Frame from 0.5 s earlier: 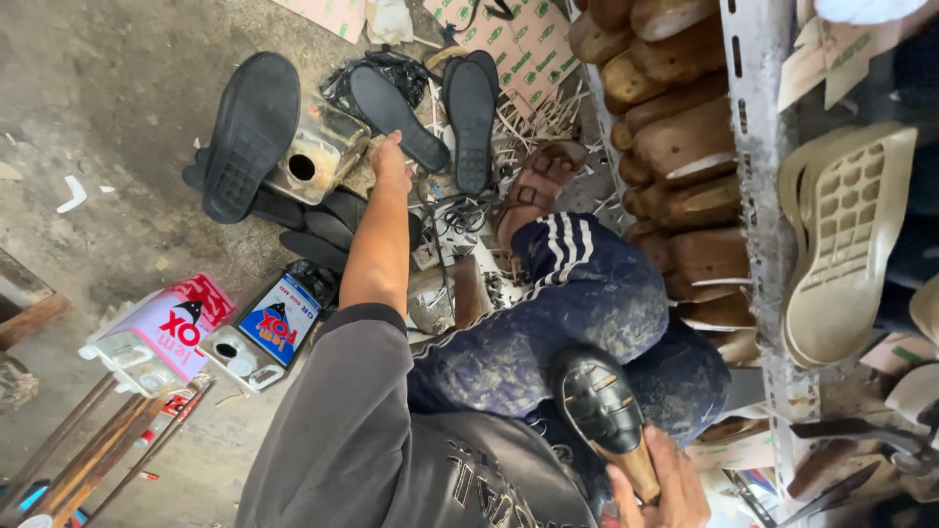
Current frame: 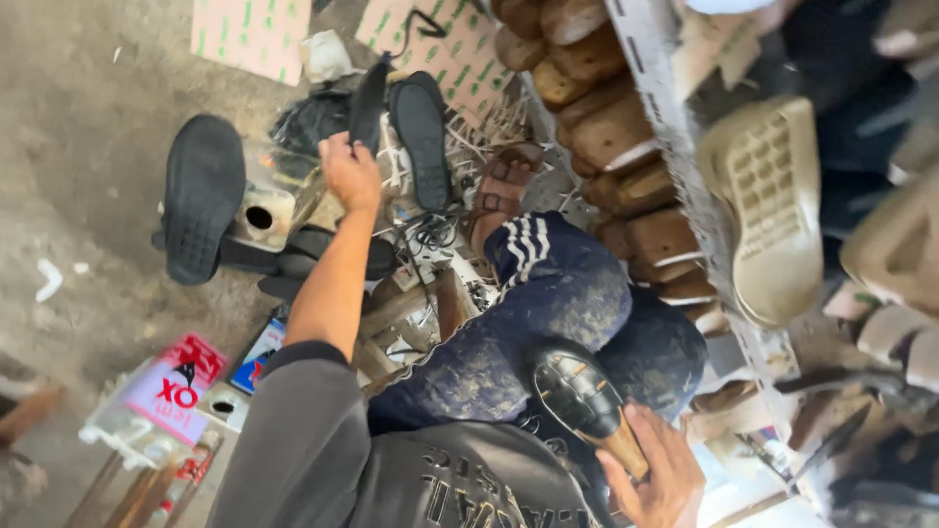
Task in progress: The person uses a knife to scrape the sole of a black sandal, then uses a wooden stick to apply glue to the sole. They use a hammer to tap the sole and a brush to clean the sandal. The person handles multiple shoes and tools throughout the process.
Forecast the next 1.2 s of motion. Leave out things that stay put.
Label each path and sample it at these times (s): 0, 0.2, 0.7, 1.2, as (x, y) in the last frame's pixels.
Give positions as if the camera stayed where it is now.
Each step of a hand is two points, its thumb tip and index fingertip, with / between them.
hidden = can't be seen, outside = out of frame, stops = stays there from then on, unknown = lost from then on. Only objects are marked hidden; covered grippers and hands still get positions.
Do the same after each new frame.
black rubber sole: (368, 106) (356, 129) outside outside
black sandal on wooden last: (588, 406) (606, 416) outside outside
knife with dark handle: (832, 444) (836, 441) (842, 436) outside
left hand: (350, 150)/(344, 142) (347, 170)/(330, 185) outside/(685, 454) outside
right hand: (602, 450)/(631, 412) (612, 473)/(642, 418) (824, 443)/(842, 438) outside/(823, 516)

